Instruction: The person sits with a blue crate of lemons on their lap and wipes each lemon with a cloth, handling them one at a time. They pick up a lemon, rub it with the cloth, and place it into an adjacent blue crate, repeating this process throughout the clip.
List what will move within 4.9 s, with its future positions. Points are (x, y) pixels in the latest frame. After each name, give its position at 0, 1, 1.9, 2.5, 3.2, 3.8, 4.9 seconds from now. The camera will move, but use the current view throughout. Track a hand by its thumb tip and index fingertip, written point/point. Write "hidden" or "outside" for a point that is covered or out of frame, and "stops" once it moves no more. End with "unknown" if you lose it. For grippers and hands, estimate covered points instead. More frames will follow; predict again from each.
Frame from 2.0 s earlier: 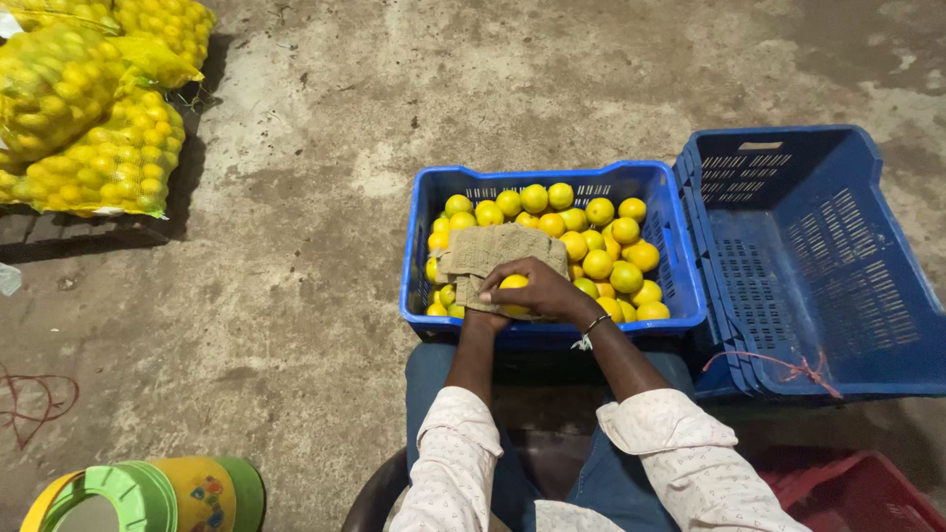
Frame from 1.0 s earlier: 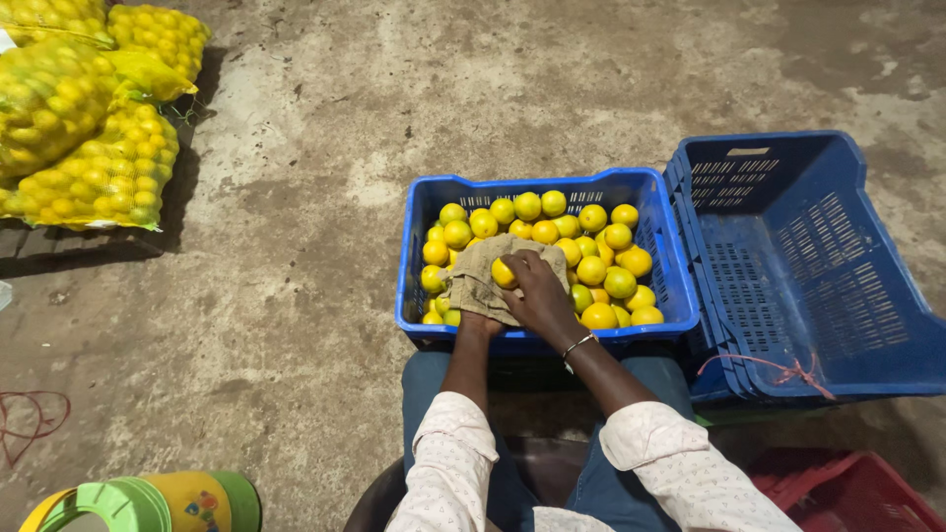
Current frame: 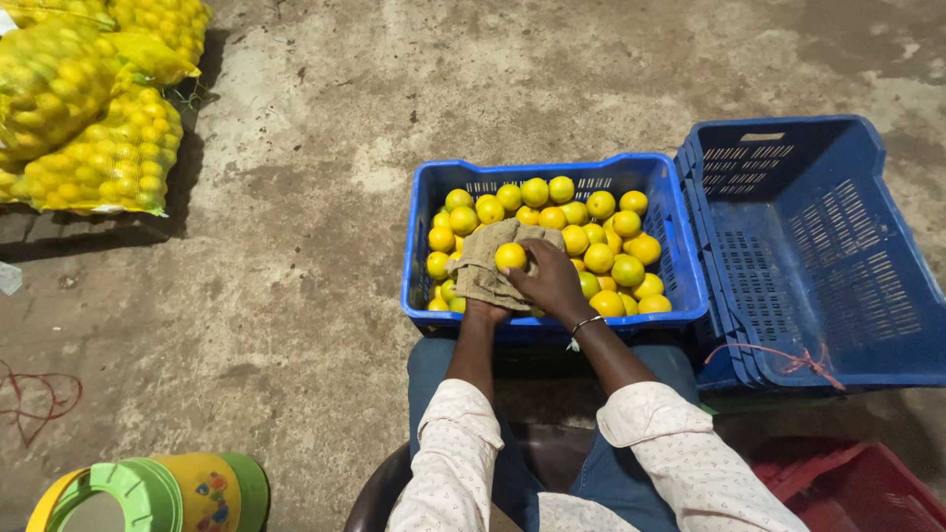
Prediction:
beige burlap cloth: (486, 263) (487, 262) (487, 262) (486, 258) (489, 252) (486, 242) (489, 241)
left hand: (481, 249)/(506, 238) (480, 250)/(504, 237) (479, 248)/(506, 235) (478, 248)/(505, 235) (478, 239)/(502, 224) (475, 235)/(499, 220) (481, 234)/(506, 224)

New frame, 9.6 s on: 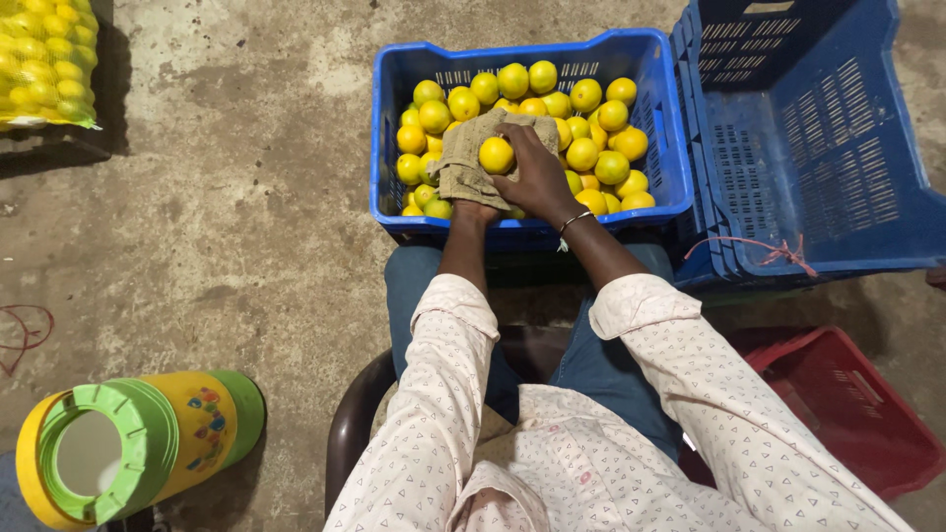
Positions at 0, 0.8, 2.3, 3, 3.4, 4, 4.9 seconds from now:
beige burlap cloth: (475, 157) (475, 158) (475, 160) (475, 161) (474, 163) (482, 159) (499, 162)
yellow lemon: (497, 155) (508, 118) (504, 118) (571, 61) (571, 58) (527, 134) (797, 44)
right hand: (490, 180)/(500, 131) (486, 179)/(503, 132) (487, 178)/(502, 146) (490, 179)/(504, 140) (491, 180)/(499, 139) (496, 177)/(505, 159) (635, 145)/(640, 136)

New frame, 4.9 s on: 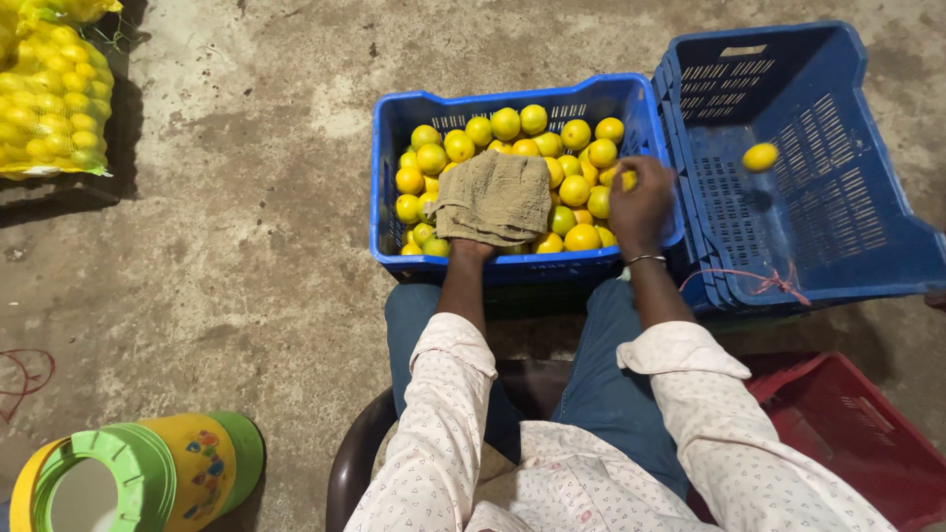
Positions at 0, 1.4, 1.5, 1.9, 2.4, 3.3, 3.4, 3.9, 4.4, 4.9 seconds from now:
beige burlap cloth: (492, 197) (470, 201) stops
large yellow lemon: (582, 238) (496, 188) (482, 196) (486, 197) stops
right hand: (620, 180)/(625, 171) (491, 203)/(506, 168) (479, 216)/(488, 175) (480, 219)/(490, 176) (480, 220)/(489, 178) (480, 217)/(492, 179) (477, 215)/(493, 179) (479, 219)/(490, 179) (484, 218)/(488, 173) (487, 218)/(496, 177)

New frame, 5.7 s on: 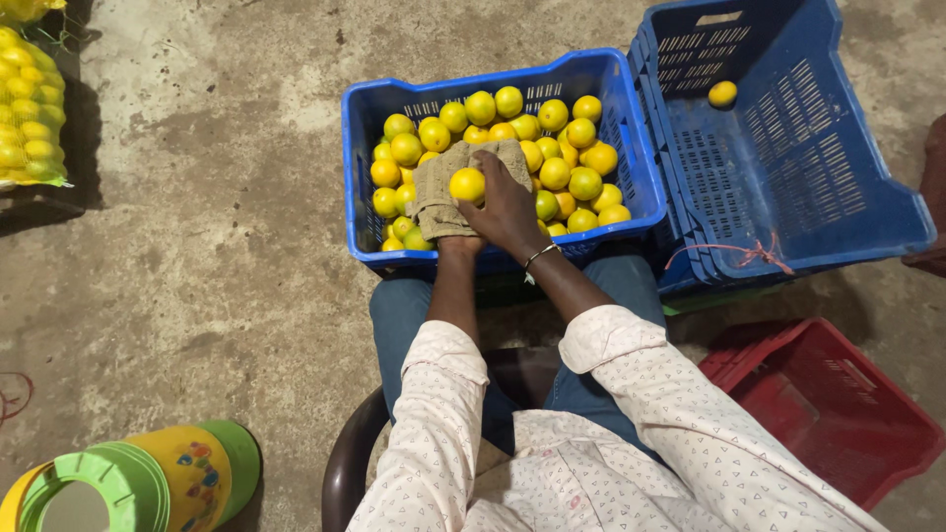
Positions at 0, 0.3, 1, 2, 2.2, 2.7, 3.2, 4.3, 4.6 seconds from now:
large yellow lemon: (467, 186) (466, 187) (499, 188) (464, 194) (466, 195) (456, 197) (451, 201) (452, 198) (458, 196)
right hand: (457, 204)/(477, 152) (462, 209)/(472, 161) (462, 208)/(474, 169) (460, 214)/(471, 169) (458, 208)/(472, 173) (457, 209)/(469, 173) (456, 208)/(470, 165) (458, 210)/(473, 166) (456, 207)/(474, 172)

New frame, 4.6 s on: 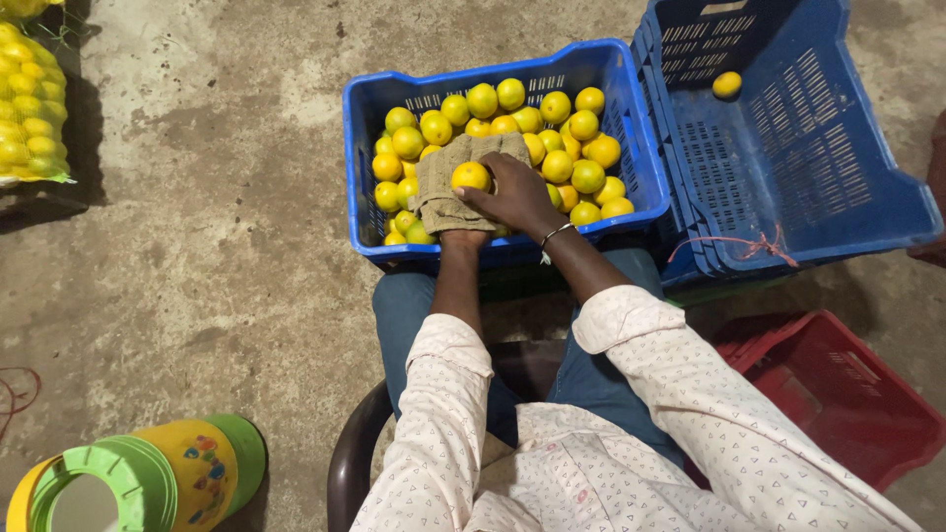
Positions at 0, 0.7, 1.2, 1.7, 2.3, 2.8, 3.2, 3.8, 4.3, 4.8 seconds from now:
beige burlap cloth: (451, 182) (450, 182) (449, 181) (449, 186) (477, 184) (477, 186) (470, 184) (453, 182) stops
large yellow lemon: (470, 179) (474, 186) (474, 184) (487, 184) (783, 207) stops
greenish-yellow lemon: (587, 176) (587, 176) (587, 176) (587, 176) (587, 176) (549, 172) (515, 169) (476, 172) (472, 173) (469, 179)
right hand: (460, 200)/(478, 165) (468, 207)/(475, 163) (465, 207)/(479, 169) (468, 213)/(471, 167) (659, 121)/(624, 114) (574, 190)/(589, 164) (527, 157)/(531, 161) (470, 201)/(477, 155) (469, 197)/(475, 154) (467, 203)/(474, 163)

